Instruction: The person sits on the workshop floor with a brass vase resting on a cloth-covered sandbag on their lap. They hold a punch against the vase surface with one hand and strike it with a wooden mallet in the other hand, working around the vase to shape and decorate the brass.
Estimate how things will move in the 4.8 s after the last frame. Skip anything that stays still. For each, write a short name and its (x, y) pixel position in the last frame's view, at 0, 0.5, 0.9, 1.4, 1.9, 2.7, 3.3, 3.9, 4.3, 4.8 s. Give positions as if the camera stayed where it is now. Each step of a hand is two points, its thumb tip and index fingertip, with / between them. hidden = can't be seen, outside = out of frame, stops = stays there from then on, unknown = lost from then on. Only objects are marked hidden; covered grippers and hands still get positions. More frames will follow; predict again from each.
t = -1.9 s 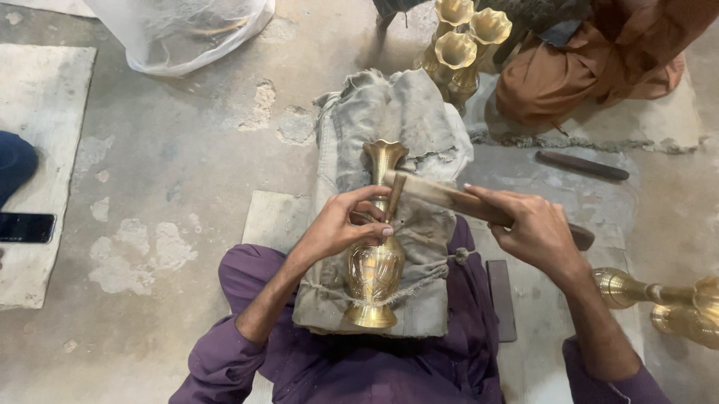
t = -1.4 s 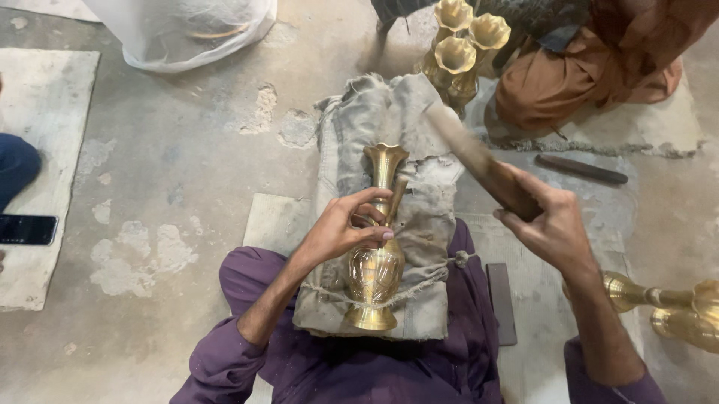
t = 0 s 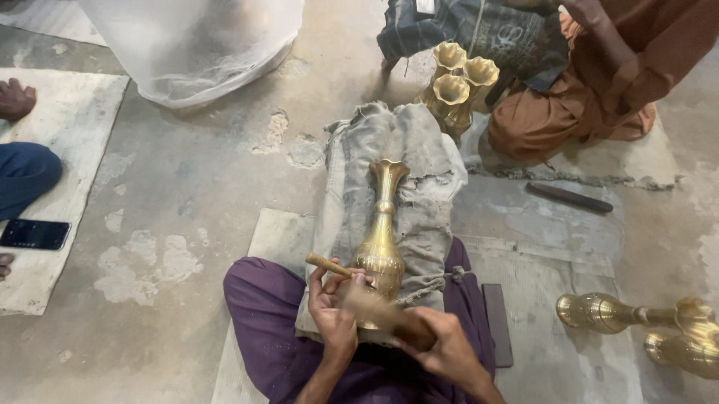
flat wooden mallet stick: (393, 321) (345, 344) (354, 344) (462, 258) (464, 169) (461, 173) (451, 161) (452, 158) (467, 171) (448, 162)
small metal punch: (334, 267) (332, 262) (330, 261) (361, 215) (371, 213) (365, 217) (360, 224) stops
left hand: (359, 278)/(334, 257) (355, 273)/(334, 254) (352, 270)/(333, 250) (373, 239)/(359, 209) (379, 241)/(370, 211) (378, 244)/(363, 214) (378, 249)/(360, 223) stops
right hand: (399, 344)/(404, 320) (404, 347)/(396, 322) (403, 353)/(396, 323) (420, 299)/(428, 296) (463, 210)/(469, 174) (483, 184)/(433, 160) (467, 168)/(419, 140) (470, 168)/(423, 137) (475, 169)/(426, 152) (467, 173)/(418, 142)

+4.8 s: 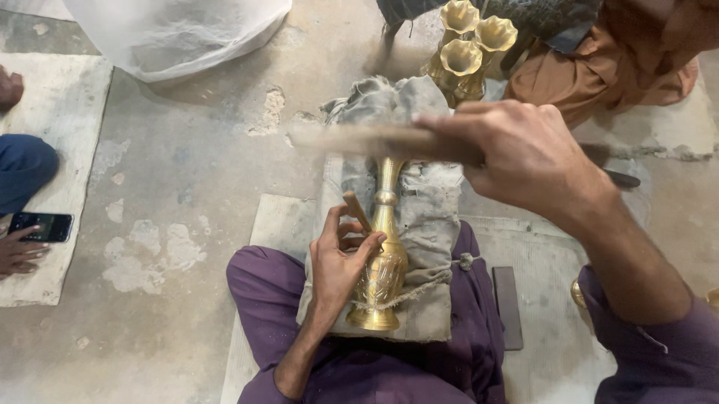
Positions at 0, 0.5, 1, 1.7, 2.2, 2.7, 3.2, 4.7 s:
flat wooden mallet stick: (455, 146) (479, 150) (502, 198) (511, 253) (499, 266) (520, 256) (527, 257) (473, 138)
small metal punch: (359, 214) (375, 206) (403, 209) (425, 232) (420, 221) (430, 232) (431, 234) (377, 203)
left hand: (382, 234)/(357, 208) (389, 233)/(374, 200) (398, 241)/(401, 204) (402, 253)/(428, 222) (399, 245)/(420, 214) (404, 253)/(432, 226) (403, 251)/(432, 226) (386, 231)/(375, 198)
right hand: (476, 158)/(421, 125) (491, 170)/(463, 146) (511, 219)/(489, 176) (511, 285)/(518, 239) (495, 295)/(512, 250) (509, 281)/(525, 247) (514, 274)/(537, 239) (492, 151)/(450, 114)

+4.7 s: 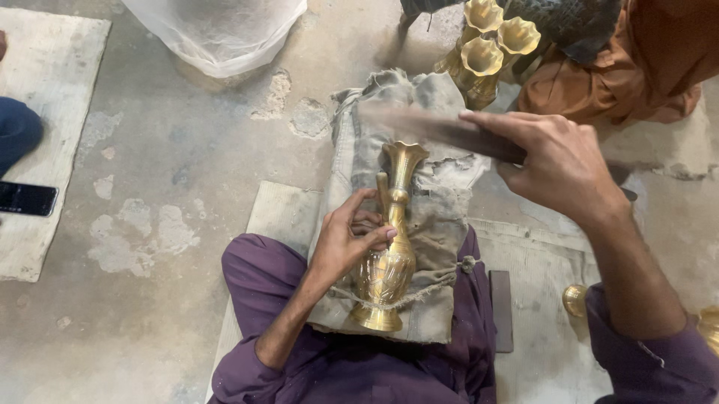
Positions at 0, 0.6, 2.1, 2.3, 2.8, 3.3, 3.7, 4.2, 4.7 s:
flat wooden mallet stick: (489, 141) (503, 161) (513, 181) (508, 172) (483, 147) (462, 138) (492, 153) (505, 158) (488, 157)
small metal punch: (384, 200) (378, 203) (393, 202) (386, 201) (376, 203) (363, 207) (368, 204) (375, 204) (370, 208)
left hand: (392, 228)/(381, 194) (391, 230)/(376, 200) (390, 235)/(390, 191) (389, 233)/(381, 191) (386, 232)/(371, 194) (381, 232)/(359, 198) (383, 234)/(365, 197) (386, 233)/(371, 195) (386, 236)/(367, 199)
right hand: (507, 156)/(469, 114) (522, 173)/(464, 143) (522, 201)/(499, 153) (520, 189)/(485, 153) (495, 157)/(450, 121) (479, 149)/(431, 107) (504, 160)/(450, 138) (511, 164)/(465, 138) (491, 164)/(452, 135)

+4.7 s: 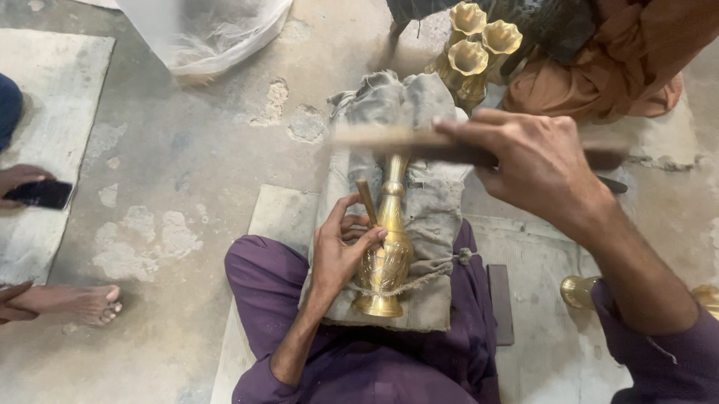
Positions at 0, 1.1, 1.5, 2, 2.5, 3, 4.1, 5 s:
flat wooden mallet stick: (477, 148) (500, 192) (498, 193) (507, 193) (506, 203) (512, 216) (501, 220) (522, 195)
small metal punch: (367, 204) (386, 198) (392, 197) (401, 201) (411, 203) (421, 213) (415, 209) (415, 216)
left hand: (384, 231)/(364, 197) (392, 226)/(382, 187) (396, 226)/(390, 187) (399, 229)/(398, 189) (403, 231)/(408, 189) (405, 238)/(423, 200) (400, 234)/(413, 195) (399, 238)/(414, 202)
right hand: (481, 156)/(443, 130) (510, 214)/(494, 167) (504, 212)/(483, 172) (524, 213)/(492, 167) (520, 228)/(508, 183) (513, 240)/(521, 202) (512, 242)/(504, 210) (505, 238)/(514, 211)

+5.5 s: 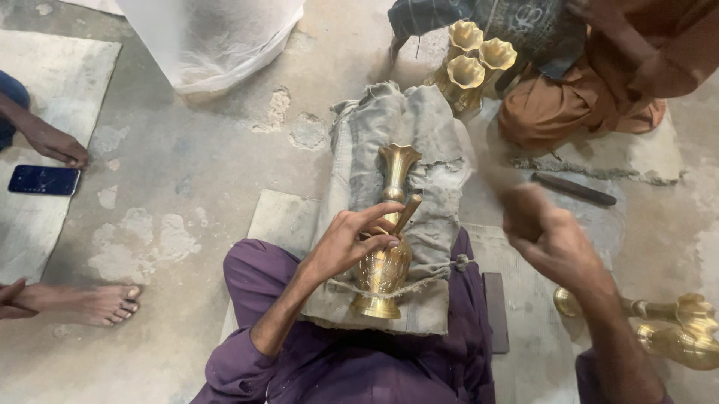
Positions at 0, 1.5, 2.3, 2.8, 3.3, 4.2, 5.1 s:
flat wooden mallet stick: (515, 202) (468, 282) (390, 293) (382, 296) (378, 298) (493, 261) (511, 239)
small metal punch: (406, 215) (319, 202) (205, 203) hidden hidden (399, 213) (415, 226)
left hand: (392, 240)/(401, 204) (331, 219)/(316, 190) (182, 195)/(224, 200) unknown
right hand: (508, 233)/(507, 198) (418, 297)/(430, 291) (409, 315)/(416, 290) (407, 317)/(410, 286) (401, 320)/(407, 293) (438, 288)/(448, 281) (525, 258)/(518, 214)

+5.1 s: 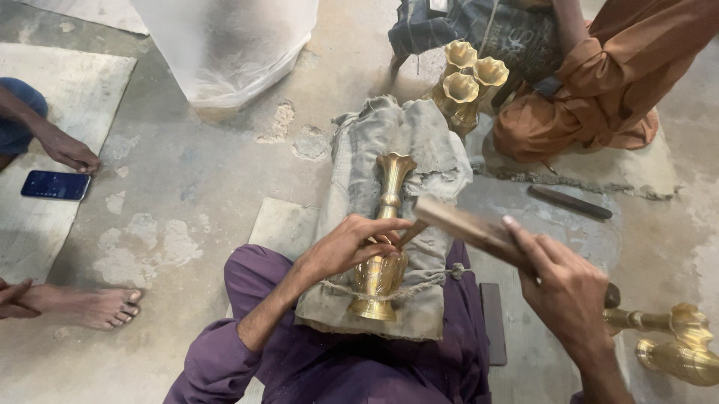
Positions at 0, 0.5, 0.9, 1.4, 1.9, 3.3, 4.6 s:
flat wooden mallet stick: (506, 247) (504, 235) (502, 249) (509, 241) (509, 224) (491, 197) (513, 227)
small metal punch: (411, 233) (406, 230) (412, 241) (409, 238) (394, 231) (375, 226) (388, 234)
left hand: (396, 250)/(415, 218) (396, 249)/(408, 217) (398, 255)/(417, 226) (396, 257)/(411, 225) (390, 252)/(393, 219) (386, 246)/(375, 214) (390, 255)/(385, 222)
right hand: (519, 266)/(511, 222) (515, 261)/(512, 214) (516, 267)/(506, 223) (518, 254)/(509, 213) (521, 241)/(506, 198) (500, 213)/(469, 168) (515, 235)/(485, 197)

